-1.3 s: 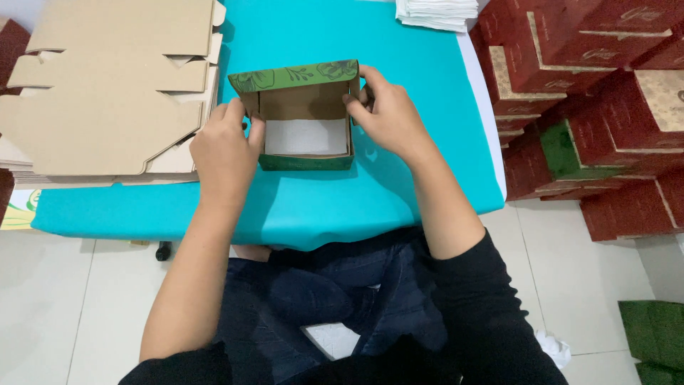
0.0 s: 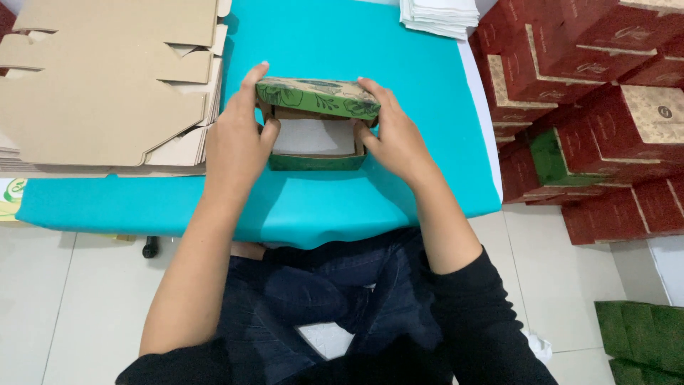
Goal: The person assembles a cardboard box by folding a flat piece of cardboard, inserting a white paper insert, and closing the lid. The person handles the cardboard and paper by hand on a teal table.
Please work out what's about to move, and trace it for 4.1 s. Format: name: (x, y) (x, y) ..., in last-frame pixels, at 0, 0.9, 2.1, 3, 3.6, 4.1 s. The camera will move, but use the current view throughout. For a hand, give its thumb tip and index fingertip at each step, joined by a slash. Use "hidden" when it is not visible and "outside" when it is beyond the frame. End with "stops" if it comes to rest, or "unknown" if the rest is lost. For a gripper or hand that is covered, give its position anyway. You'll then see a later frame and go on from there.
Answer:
left hand: (269, 121)/(264, 67) (284, 180)/(298, 130) (269, 153)/(260, 129) (281, 153)/(275, 156) stops
right hand: (356, 122)/(358, 80) (379, 157)/(351, 127) (361, 157)/(348, 142) stops

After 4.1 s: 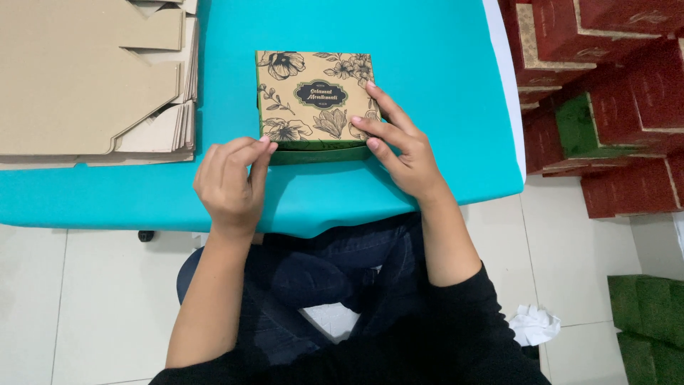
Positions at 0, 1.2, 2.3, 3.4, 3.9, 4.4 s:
left hand: (271, 138)/(266, 143) (278, 146)/(265, 135) (273, 149)/(271, 144) (247, 72)/(234, 42) (257, 77)/(248, 54) (286, 119)/(250, 84)
right hand: (370, 138)/(353, 121) (356, 144)/(351, 117) (352, 144)/(350, 117) (355, 146)/(352, 121) (356, 144)/(350, 119) (363, 140)/(356, 118)

